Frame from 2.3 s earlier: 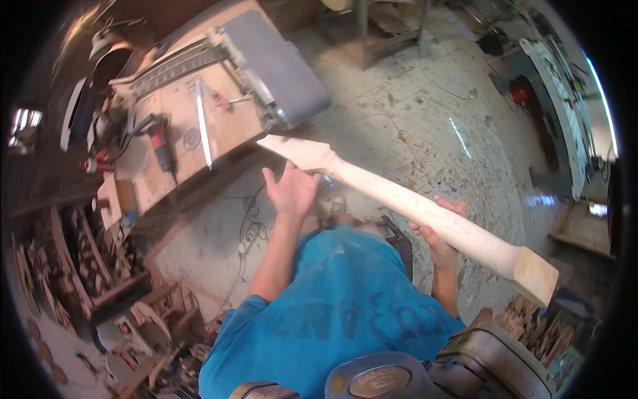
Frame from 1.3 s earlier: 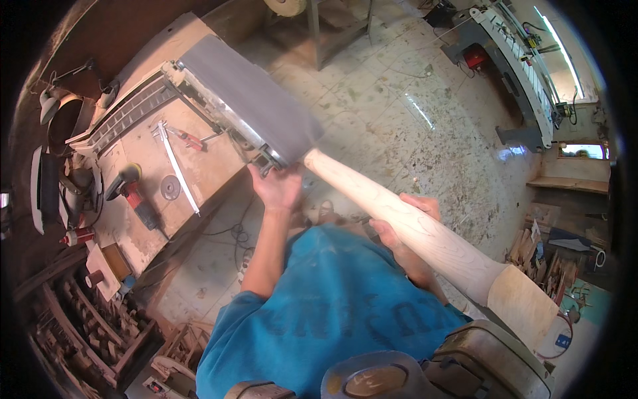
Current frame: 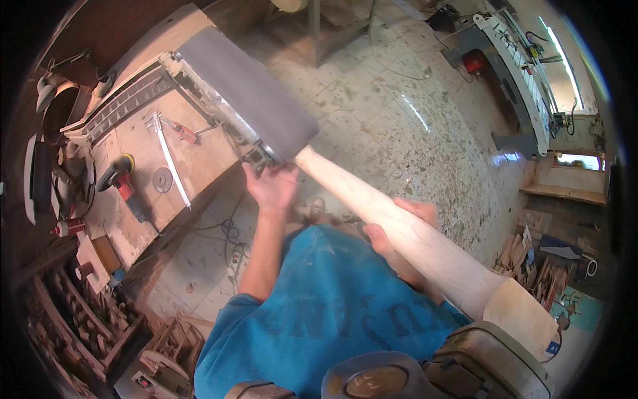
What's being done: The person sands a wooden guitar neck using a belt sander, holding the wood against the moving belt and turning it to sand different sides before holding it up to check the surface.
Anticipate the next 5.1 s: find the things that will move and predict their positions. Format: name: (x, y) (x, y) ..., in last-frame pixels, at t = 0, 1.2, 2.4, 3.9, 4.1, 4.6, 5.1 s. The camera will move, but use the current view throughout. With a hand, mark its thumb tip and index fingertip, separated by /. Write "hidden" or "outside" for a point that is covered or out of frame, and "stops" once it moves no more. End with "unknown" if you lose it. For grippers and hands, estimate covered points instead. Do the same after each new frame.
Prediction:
wooden guitar neck: (391, 216) (398, 214) (390, 208) (388, 206) (387, 208) (390, 205) (390, 200)
right hand: (366, 236)/(397, 201) (377, 229)/(404, 201) (372, 222)/(389, 205) (359, 223)/(394, 186) (357, 225)/(390, 187) (366, 223)/(398, 185) (362, 216)/(382, 200)

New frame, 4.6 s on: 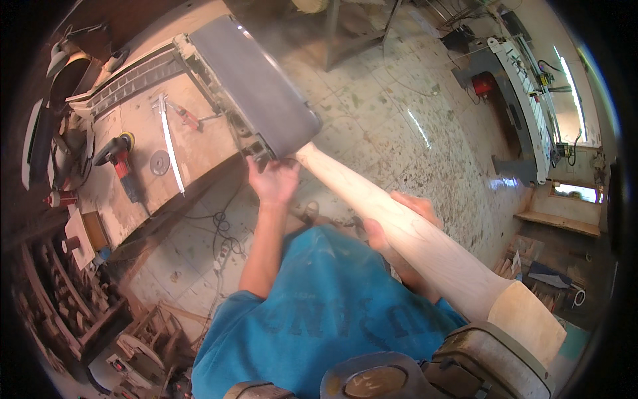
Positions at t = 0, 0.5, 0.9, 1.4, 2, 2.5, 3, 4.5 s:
wooden guitar neck: (387, 211) (387, 207) (399, 214) (394, 208) (396, 203) (399, 199) (401, 194) (397, 186)
right hand: (361, 226)/(397, 192) (359, 219)/(380, 205) (376, 234)/(409, 202) (367, 227)/(398, 193) (366, 221)/(400, 191) (363, 211)/(398, 182) (361, 211)/(397, 177) (355, 203)/(383, 174)

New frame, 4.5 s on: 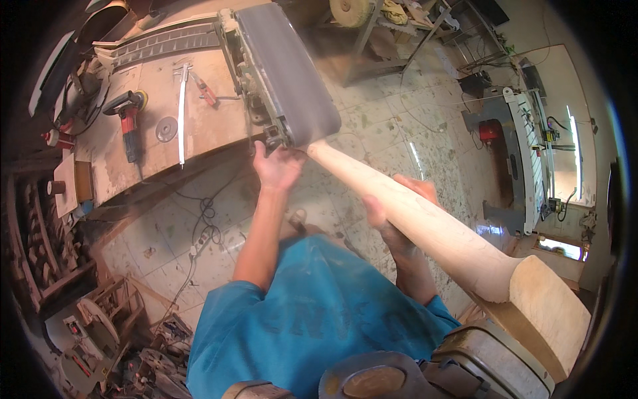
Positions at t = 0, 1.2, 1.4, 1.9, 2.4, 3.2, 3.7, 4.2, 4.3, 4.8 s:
wooden guitar neck: (397, 198) (394, 216) (392, 215) (391, 211) (388, 209) (390, 207) (389, 205) (395, 198) stops
right hand: (359, 200)/(391, 179) (356, 233)/(396, 200) (357, 228)/(399, 198) (356, 221)/(392, 194) (349, 221)/(384, 195) (355, 215)/(383, 193) (355, 207)/(388, 190) (361, 199)/(383, 192) (362, 197)/(385, 190) (360, 193)/(379, 187)

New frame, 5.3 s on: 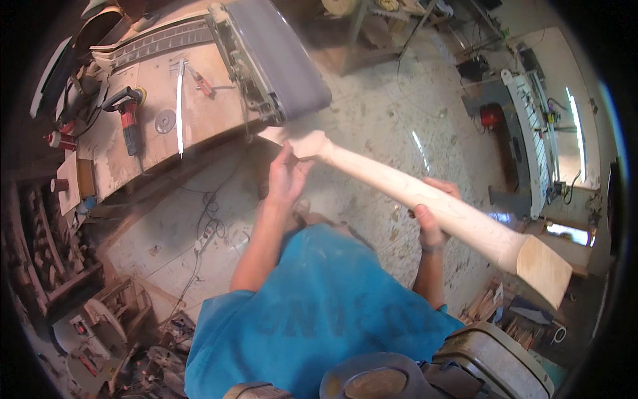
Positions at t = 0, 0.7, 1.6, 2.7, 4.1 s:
wooden guitar neck: (402, 187) (385, 193) (375, 191) (375, 180) (384, 173)
left hand: (284, 143)/(300, 139) (288, 166)/(293, 155) (266, 119)/(284, 110) stops
right hand: (416, 206)/(429, 180) (421, 219)/(422, 197) (356, 217)/(399, 184) (350, 184)/(390, 156) (350, 170)/(387, 147)

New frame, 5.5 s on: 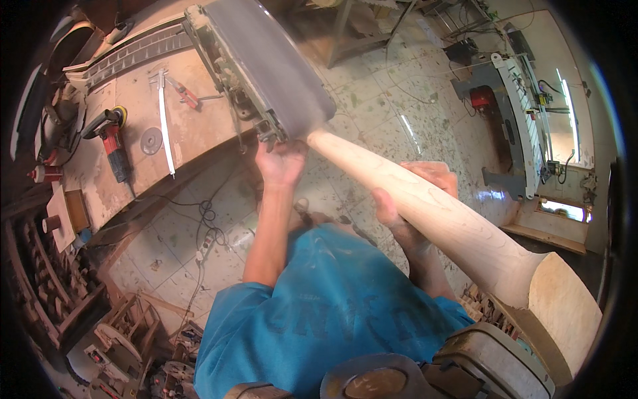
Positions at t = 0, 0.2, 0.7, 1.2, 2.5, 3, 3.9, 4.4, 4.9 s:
wooden guitar neck: (399, 183) (399, 182) (413, 169) (409, 172) (402, 191) (391, 186) (368, 194) (356, 210) (389, 202)
left hand: (262, 133)/(279, 122) (261, 135)/(278, 123) (267, 133)/(289, 121) (262, 132)/(283, 118) (266, 132)/(283, 118) (255, 133)/(276, 122) (266, 172)/(272, 163) (257, 211)/(262, 190) (275, 165)/(284, 155)
right hand: (371, 192)/(411, 168) (371, 193)/(410, 168) (390, 179)/(428, 159) (381, 181)/(417, 158) (383, 210)/(409, 186) (362, 212)/(385, 183) (406, 210)/(405, 191) (397, 228)/(398, 209) (415, 229)/(422, 202)

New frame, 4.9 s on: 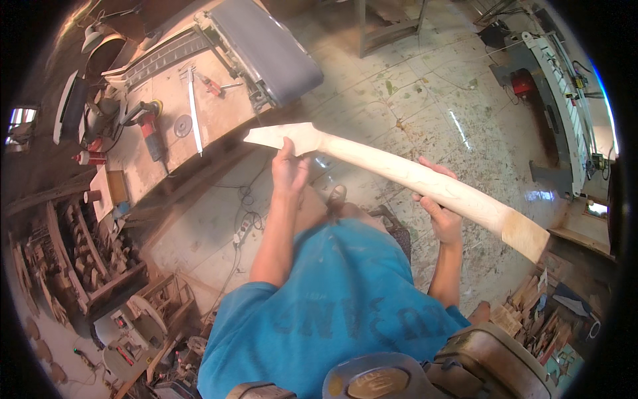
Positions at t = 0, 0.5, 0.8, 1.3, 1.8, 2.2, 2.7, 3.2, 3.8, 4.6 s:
wooden guitar neck: (396, 169) (400, 155) (391, 149) (385, 135) (381, 135) (387, 129) (392, 118) (389, 117) (390, 111) (395, 102)
left hand: (283, 137)/(293, 128) (275, 110)/(292, 94) (278, 106)/(291, 93) (282, 107)/(292, 96) (279, 109)/(292, 96) (281, 111)/(289, 100) (281, 109)/(295, 97) (278, 112)/(294, 97) (282, 110)/(293, 96) (280, 107)/(295, 91)
right hand: (423, 197)/(432, 167) (383, 178)/(419, 139) (353, 162)/(395, 112) (333, 144)/(369, 90) (326, 144)/(361, 91) (330, 135)/(361, 87) (337, 126)/(364, 78) (331, 124)/(354, 76) (332, 118)/(359, 71) (339, 116)/(358, 59)

